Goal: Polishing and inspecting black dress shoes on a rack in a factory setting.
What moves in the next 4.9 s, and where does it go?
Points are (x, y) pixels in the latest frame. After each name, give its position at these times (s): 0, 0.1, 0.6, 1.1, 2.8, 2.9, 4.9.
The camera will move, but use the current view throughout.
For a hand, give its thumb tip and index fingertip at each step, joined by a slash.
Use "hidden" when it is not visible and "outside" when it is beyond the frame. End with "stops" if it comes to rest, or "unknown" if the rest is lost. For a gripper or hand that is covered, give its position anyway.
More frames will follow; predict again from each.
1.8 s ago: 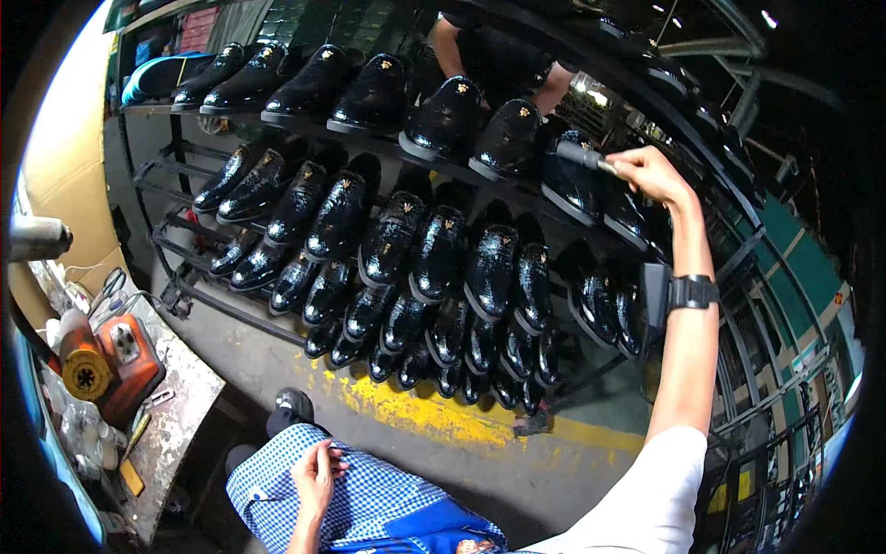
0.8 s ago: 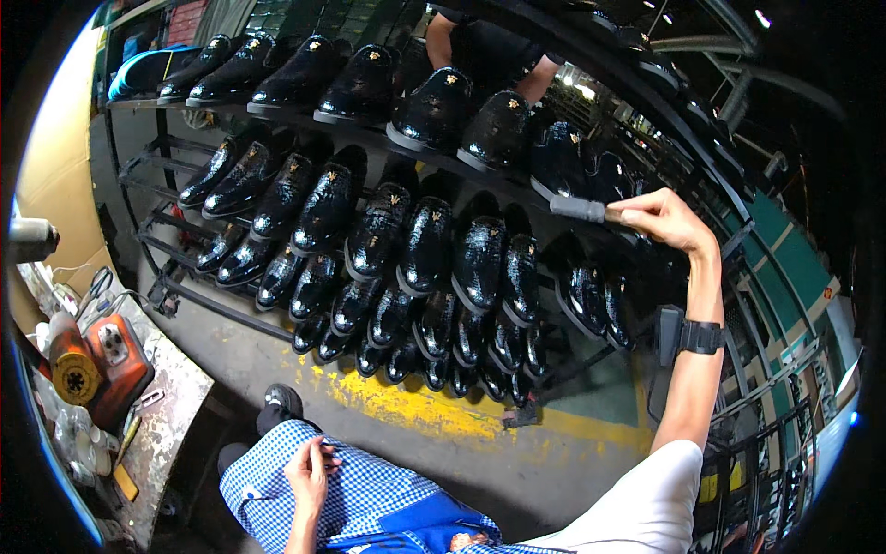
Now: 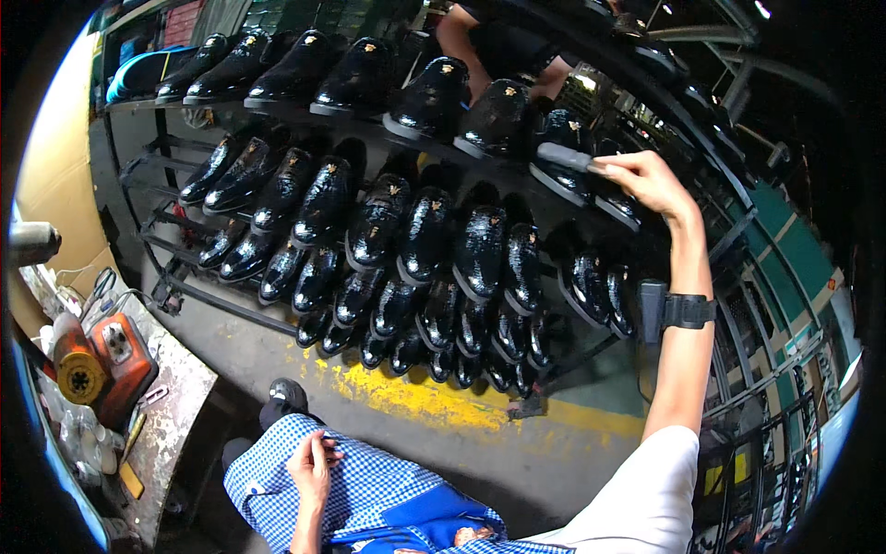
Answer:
gray-tipped polishing brush with wooden handle: (579, 162) (602, 171) (581, 158) (591, 174) (410, 359) (403, 360) (427, 405)
glossy black loafer with gold emblem: (658, 230) (658, 230) (658, 230) (658, 230) (242, 473) (242, 475) (293, 433)
left hand: (316, 440)/(323, 432) (314, 442)/(321, 434) (315, 440)/(323, 434) (312, 441)/(321, 436) (247, 480)/(252, 470) (250, 472)/(262, 468) (355, 457)/(357, 451)
right hand: (607, 172)/(597, 164) (627, 183)/(618, 177) (607, 166)/(598, 159) (618, 188)/(608, 180) (369, 430)/(354, 387) (366, 435)/(348, 392) (414, 443)/(408, 393)

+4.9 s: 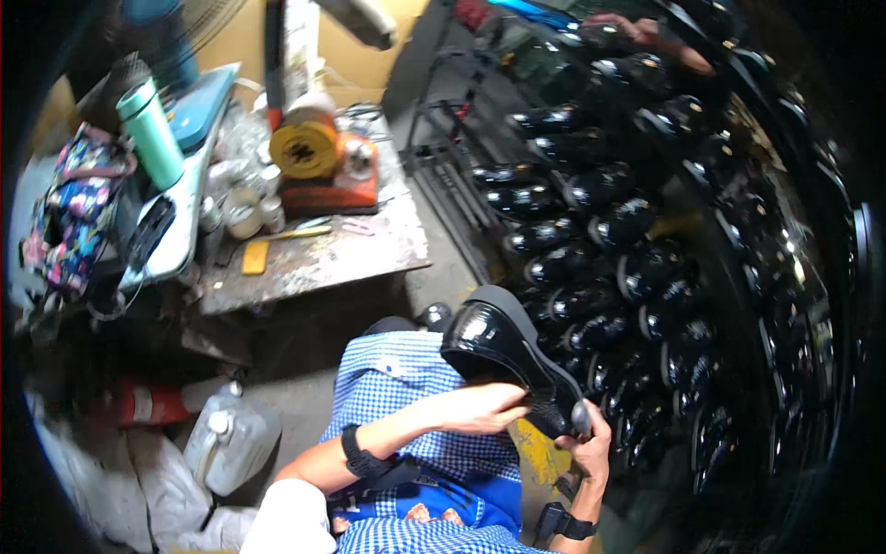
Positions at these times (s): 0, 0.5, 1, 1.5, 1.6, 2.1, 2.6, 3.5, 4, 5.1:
gray-tipped polishing brush with wooden handle: (581, 420) (713, 545) (790, 418) (775, 476) (772, 485) (702, 532) (598, 422) (586, 432) (565, 424) (574, 392)
glossy black loafer with gold emblem: (512, 360) (777, 466) (790, 399) stops
glossy black loafer with gold emblem: hidden hidden hidden (782, 435) (780, 437) (771, 466) (544, 345) (504, 376) (530, 351) (501, 343)
left hand: (527, 414)/(522, 411) (553, 401)/(566, 401) (496, 392)/(495, 390) (503, 396)/(502, 394) (502, 397)/(501, 395) (503, 403)/(503, 399) (444, 332)/(451, 336) (453, 316)/(465, 300) (530, 367)/(508, 314) (499, 327)/(467, 302)
right hand: (548, 438)/(574, 401) (715, 511)/(731, 508) (779, 417)/(766, 434) (784, 451)/(769, 457) (780, 456)/(769, 463) (709, 531)/(706, 499) (580, 421)/(562, 422) (549, 442)/(543, 417) (553, 427)/(519, 435) (575, 418)/(591, 390)

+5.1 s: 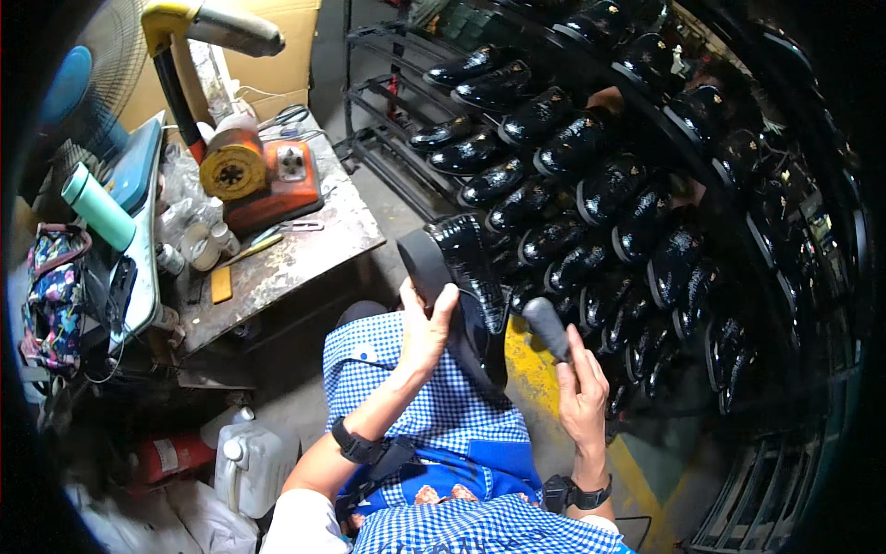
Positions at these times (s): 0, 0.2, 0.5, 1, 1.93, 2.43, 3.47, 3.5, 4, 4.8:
gray-tipped polishing brush with wooden handle: (552, 337) (503, 331) (503, 337) (602, 349) (810, 410) (727, 436) (666, 456) (667, 453) (609, 389) (636, 414)
glossy black loafer with gold emblem: (464, 302) (466, 298) (465, 301) (459, 300) (814, 353) (804, 351) stops
glossy black textured loafer: (738, 374) (738, 374) (738, 374) (738, 374) (738, 374) (738, 374) (705, 404) (700, 400) (535, 338) (544, 358)
left hand: (451, 287)/(421, 269) (458, 291)/(427, 273) (455, 293)/(423, 272) (413, 273)/(445, 280) (457, 335)/(465, 329) (455, 341)/(465, 335) (455, 342)/(464, 337) (455, 342)/(465, 337) (437, 290)/(455, 296) (470, 319)/(475, 296)
right hand: (561, 364)/(571, 331) (525, 357)/(524, 328) (529, 358)/(524, 332) (587, 365)/(565, 349) (801, 383)/(799, 389) (735, 415)/(715, 424) (666, 454)/(654, 439) (660, 454)/(646, 439) (581, 411)/(564, 396) (596, 424)/(593, 401)

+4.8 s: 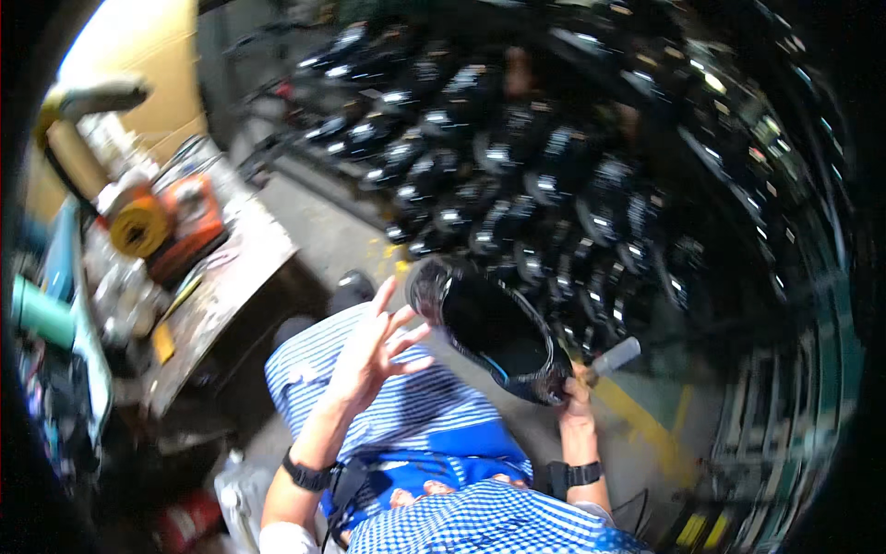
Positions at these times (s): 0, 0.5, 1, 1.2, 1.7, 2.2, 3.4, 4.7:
gray-tipped polishing brush with wooden handle: (606, 363) (699, 395) (704, 309) (702, 311) (651, 376) (568, 351) (586, 357) (221, 66)
glossy black textured loafer: (487, 330) (705, 334) (710, 291) stops
glossy black textured loafer: (681, 270) (681, 270) (681, 270) (681, 270) (619, 295) (452, 358) (460, 361) (178, 115)
left hand: (382, 318)/(390, 287) (400, 336)/(409, 327) (401, 342)/(409, 332) (401, 342)/(410, 334) (400, 338)/(410, 331) (360, 309)/(384, 300) (365, 317)/(386, 306) (332, 345)/(334, 335)
right hand: (565, 383)/(556, 358) (694, 369)/(686, 379) (694, 304)/(682, 314) (691, 289)/(678, 296) (636, 375)/(620, 364) (538, 388)/(540, 332) (542, 381)/(540, 344) (218, 95)/(239, 84)

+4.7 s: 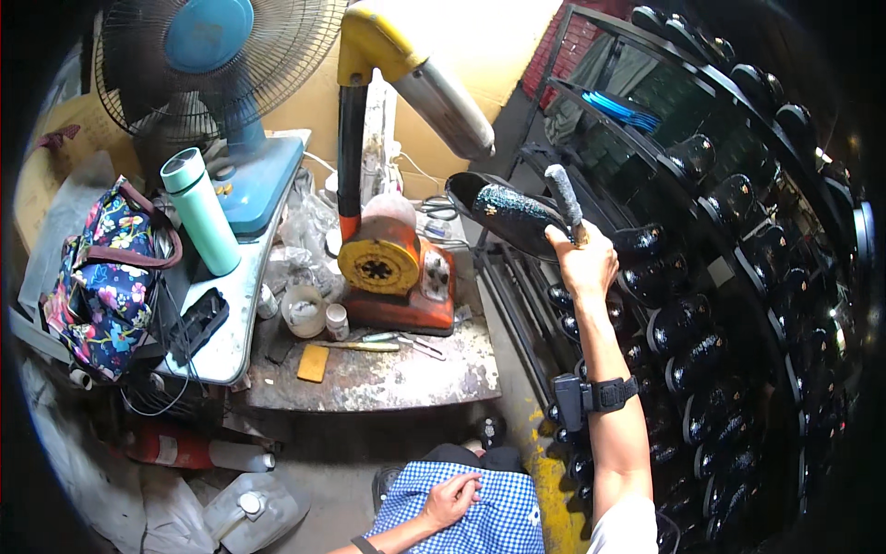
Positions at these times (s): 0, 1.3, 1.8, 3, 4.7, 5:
gray-tipped polishing brush with wooden handle: (568, 202) hidden (722, 553) outside outside (736, 539)
glossy black textured loafer: (509, 215) outside (741, 540) outside stops
glossy black textured loafer with gold emblem: (737, 506) (737, 506) (737, 506) (615, 522) (724, 543) (734, 516)
left hand: (471, 483)/(478, 476) (445, 464)/(452, 458) (433, 459)/(442, 455) (505, 488)/(508, 470) (449, 450)/(453, 425) (449, 454)/(456, 433)
right hand: (552, 230)/(571, 234) outside (717, 545)/(718, 546) outside outside (731, 533)/(715, 543)

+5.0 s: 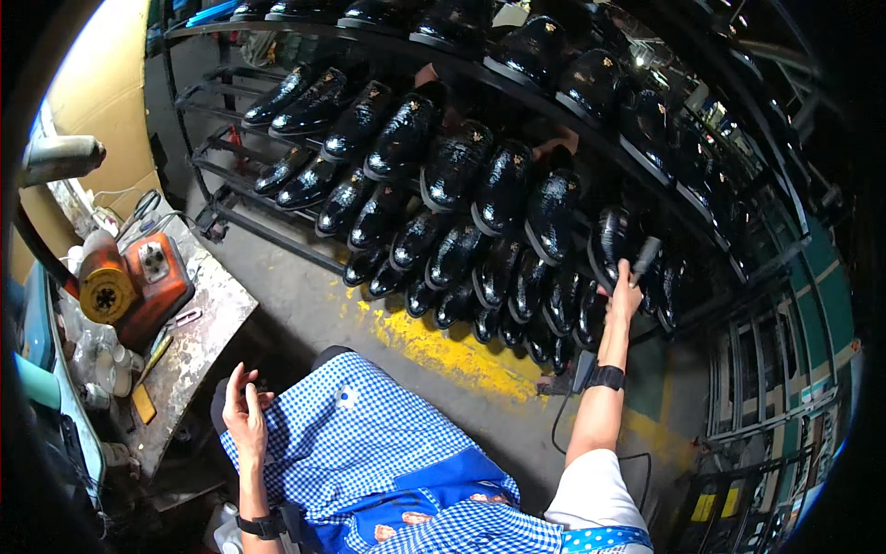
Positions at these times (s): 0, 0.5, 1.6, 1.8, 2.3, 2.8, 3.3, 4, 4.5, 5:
gray-tipped polishing brush with wooden handle: (640, 266) (588, 240) (445, 405) (442, 396) (404, 303) (221, 179) (184, 165) (495, 307) (619, 261) (532, 207)
glossy black textured loafer with gold emblem: (552, 216) (552, 216) (350, 406) (347, 406) (309, 299) (169, 199) (137, 187) (360, 236) (580, 230) (578, 227)
left hand: (248, 385)/(240, 364) (248, 390)/(243, 371) (255, 382)/(275, 367) (263, 388)/(274, 372) (242, 392)/(227, 371) (251, 392)/(244, 378) (249, 394)/(242, 381) (230, 405)/(226, 390) (242, 398)/(238, 382) (242, 400)/(240, 384)
right hand: (625, 263)/(618, 282) (568, 232)/(555, 246) (449, 421)/(423, 367) (442, 422)/(418, 367) (371, 336)/(361, 331) (199, 197)/(200, 219) (163, 176)/(158, 202) (430, 333)/(428, 299) (585, 252)/(582, 262) (508, 199)/(510, 217)

